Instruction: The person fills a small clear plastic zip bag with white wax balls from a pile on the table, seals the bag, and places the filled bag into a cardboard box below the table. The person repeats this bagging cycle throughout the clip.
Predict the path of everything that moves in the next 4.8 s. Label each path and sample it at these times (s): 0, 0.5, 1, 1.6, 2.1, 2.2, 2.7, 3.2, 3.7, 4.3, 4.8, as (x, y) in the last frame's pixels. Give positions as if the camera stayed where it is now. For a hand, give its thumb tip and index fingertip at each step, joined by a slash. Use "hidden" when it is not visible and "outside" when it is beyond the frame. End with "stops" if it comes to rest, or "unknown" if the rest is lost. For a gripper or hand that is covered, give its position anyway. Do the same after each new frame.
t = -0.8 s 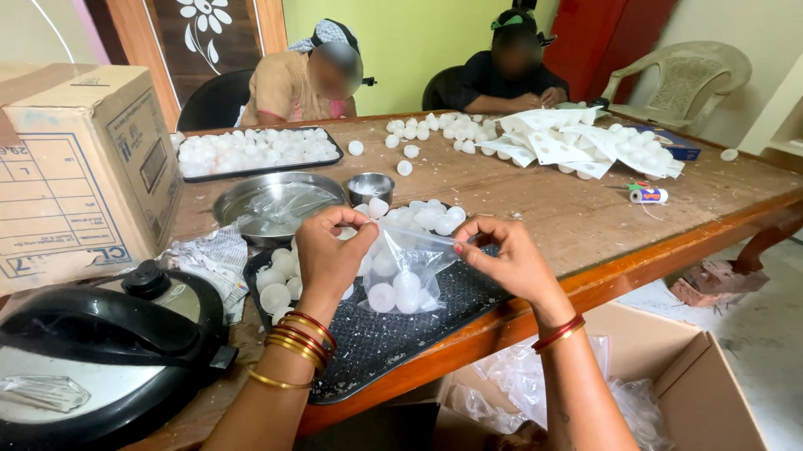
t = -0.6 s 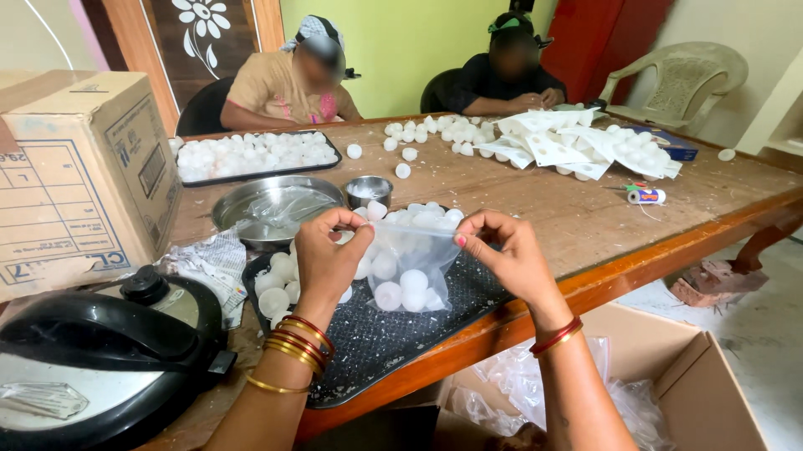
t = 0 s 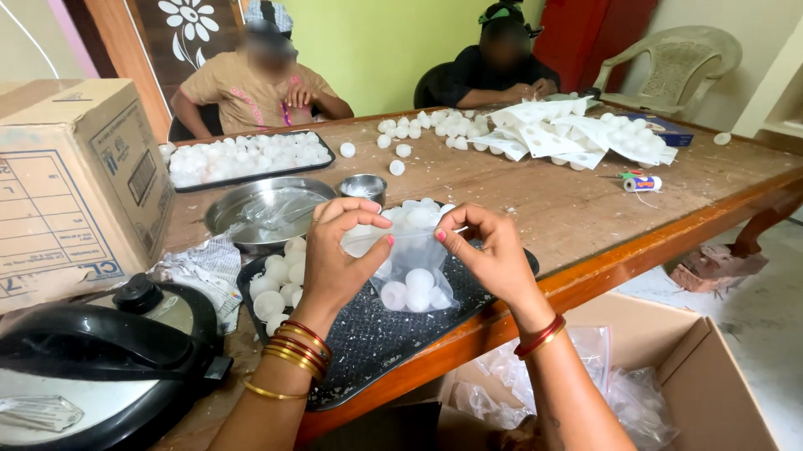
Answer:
clear zip bag with white wax balls: (412, 269) (413, 271) (412, 273) (403, 276) (405, 277) (405, 278) (406, 282) stops
left hand: (386, 241)/(385, 230) (396, 246)/(390, 238) (394, 243)/(391, 241) (393, 243)/(389, 242) (396, 245)/(391, 243) (396, 246)/(392, 245) (404, 253)/(398, 247) stops
right hand: (440, 234)/(442, 234) (441, 234)/(443, 234) (442, 233)/(444, 231) (434, 242)/(436, 239) (432, 247)/(433, 241) (433, 246)/(433, 242) (427, 252)/(427, 247) stops

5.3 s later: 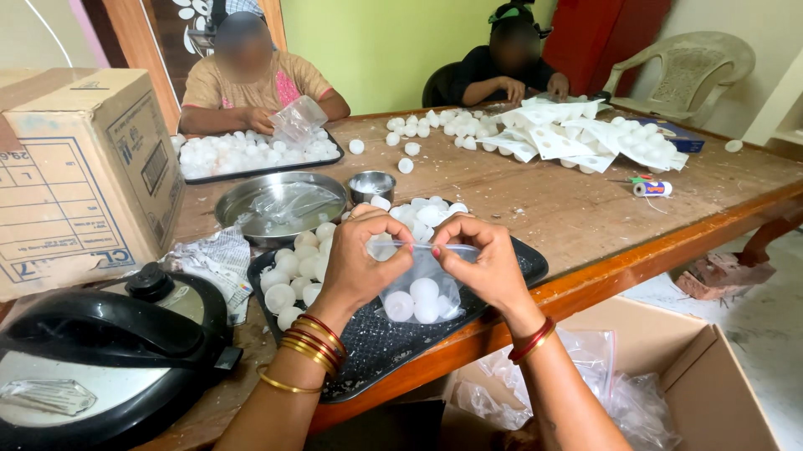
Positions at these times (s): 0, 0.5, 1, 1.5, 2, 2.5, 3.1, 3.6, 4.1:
left hand: (409, 252)/(405, 246) (404, 249)/(399, 245) (399, 244)/(394, 243) (394, 242)/(387, 241) (392, 241)/(388, 240) (388, 237)/(384, 239) stops
right hand: (440, 254)/(440, 251) (446, 251)/(448, 249) (452, 247)/(453, 245) (456, 248)/(455, 241) (459, 248)/(456, 245) (469, 248)/(465, 245) (473, 248)/(470, 243) stops

